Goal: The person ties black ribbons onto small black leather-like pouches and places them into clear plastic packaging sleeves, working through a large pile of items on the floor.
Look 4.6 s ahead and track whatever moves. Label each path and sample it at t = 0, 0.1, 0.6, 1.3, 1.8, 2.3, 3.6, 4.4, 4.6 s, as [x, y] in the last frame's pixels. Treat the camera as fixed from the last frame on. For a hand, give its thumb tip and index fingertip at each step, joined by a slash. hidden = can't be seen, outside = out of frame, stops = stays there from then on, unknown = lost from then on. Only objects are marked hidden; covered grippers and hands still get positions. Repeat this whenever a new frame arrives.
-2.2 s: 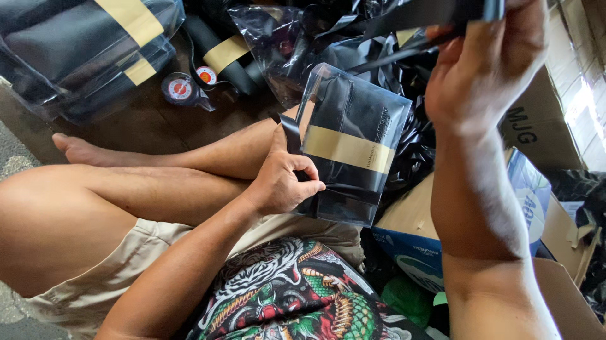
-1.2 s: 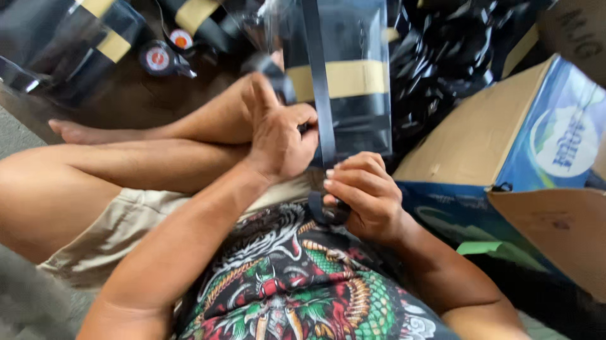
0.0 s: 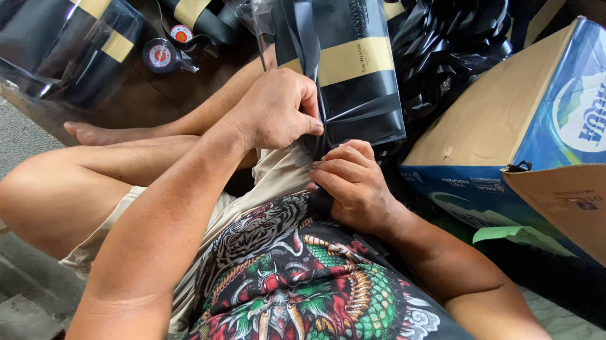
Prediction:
clear plastic box with black gold-banded pouch: [336, 68] [335, 68] [334, 66] [331, 66] [330, 65] [328, 68] [325, 66] [312, 43] [313, 41]
black satin ribbon: [320, 118] [319, 118] [318, 116] [322, 118] [326, 117] [325, 117] [322, 90] [291, 63] [290, 61]
left hand: [322, 128]/[316, 123] [323, 130]/[316, 123] [320, 122]/[312, 119] [314, 116]/[315, 121] [323, 114]/[322, 119] [329, 117]/[320, 122] [312, 116]/[311, 125] [287, 80]/[279, 100] [284, 73]/[276, 93]
right hand: [307, 182]/[308, 178] [307, 180]/[308, 179] [309, 190]/[311, 181] [322, 156]/[322, 132] [335, 150]/[329, 133] [323, 156]/[317, 135] [340, 104]/[329, 100] [292, 91]/[292, 88] [293, 88]/[287, 82]

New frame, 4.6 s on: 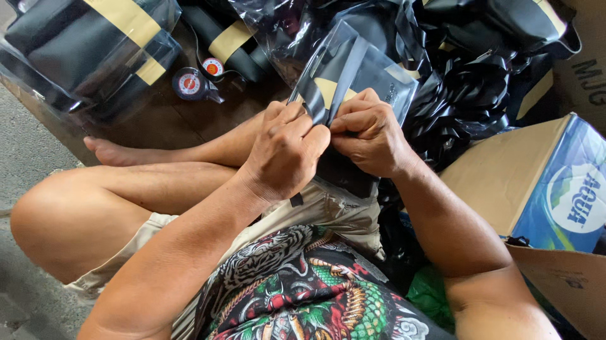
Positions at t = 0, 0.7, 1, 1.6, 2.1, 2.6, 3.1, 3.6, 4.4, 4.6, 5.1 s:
clear plastic box with black gold-banded pouch: [352, 106] [351, 113] [348, 116] [348, 116] [348, 117] [348, 119] [348, 120] [346, 120] [353, 114] [354, 112] [351, 123]
black satin ribbon: [329, 119] [328, 112] [329, 113] [327, 110] [328, 111] [337, 115] [336, 124] [331, 131] [324, 131] [320, 135] [311, 133]
left hand: [325, 131]/[315, 146] [320, 130]/[313, 142] [323, 129]/[317, 142] [323, 132]/[319, 142] [325, 131]/[320, 139] [324, 133]/[321, 140] [319, 131]/[317, 138] [311, 136]/[308, 150] [316, 126]/[300, 142] [311, 128]/[300, 137] [308, 126]/[295, 126]
right hand: [326, 139]/[322, 134] [333, 132]/[327, 124] [334, 130]/[332, 119] [333, 130]/[325, 104] [338, 130]/[326, 113] [359, 115]/[351, 99] [391, 108]/[380, 98] [420, 148]/[431, 111] [345, 137]/[337, 136] [346, 133]/[336, 135] [336, 146]/[326, 144]

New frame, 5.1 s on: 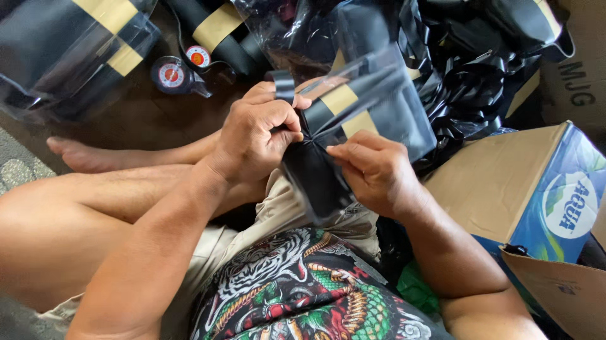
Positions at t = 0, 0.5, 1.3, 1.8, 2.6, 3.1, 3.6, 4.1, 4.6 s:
clear plastic box with black gold-banded pouch: [354, 130] [351, 137] [348, 134] [349, 134] [354, 134] [352, 133] [354, 140] [356, 146] [355, 147]
black satin ribbon: [312, 139] [309, 138] [305, 132] [305, 135] [312, 137] [311, 134] [317, 145] [326, 145] [318, 134]
left hand: [307, 132]/[295, 132] [303, 127]/[294, 127] [301, 121]/[291, 121] [293, 127]/[307, 114] [306, 127]/[317, 125] [310, 124]/[315, 135] [305, 145]/[320, 138] [303, 145]/[321, 132] [295, 146]/[319, 133]
right hand: [338, 154]/[328, 152] [337, 149]/[328, 152] [342, 149]/[312, 135] [335, 150]/[312, 138] [340, 151]/[311, 137] [341, 149]/[316, 136] [337, 152]/[313, 137] [334, 138]/[331, 131] [329, 123]/[323, 126]

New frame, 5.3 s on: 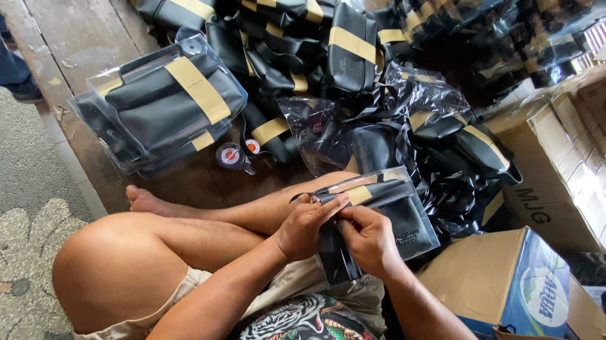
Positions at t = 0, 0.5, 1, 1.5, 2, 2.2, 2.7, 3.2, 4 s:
black satin ribbon: [335, 215] [337, 209] [343, 201] [335, 213] [337, 214] [337, 217] [335, 214] [340, 217] [335, 222]
left hand: [336, 221]/[351, 193] [332, 218]/[339, 185] [334, 218]/[342, 187] [330, 216]/[340, 186] [332, 218]/[340, 188] [331, 221]/[339, 194] [322, 215]/[326, 196] [327, 223]/[329, 224] [315, 232]/[313, 236]
right hand: [340, 221]/[333, 218] [343, 213]/[342, 213] [349, 208]/[350, 204] [338, 230]/[334, 208] [345, 218]/[337, 218] [343, 217]/[331, 213] [341, 231]/[331, 207] [371, 221]/[358, 210] [392, 193]/[383, 192]

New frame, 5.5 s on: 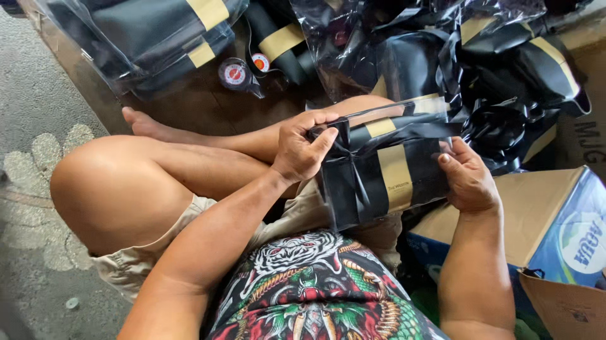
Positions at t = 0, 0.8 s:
clear plastic box with black gold-banded pouch: [383, 162] [363, 151]
black satin ribbon: [350, 153] [318, 132]
left hand: [335, 129]/[336, 117] [292, 91]/[294, 83]
right hand: [443, 159]/[437, 142] [445, 173]/[438, 132]

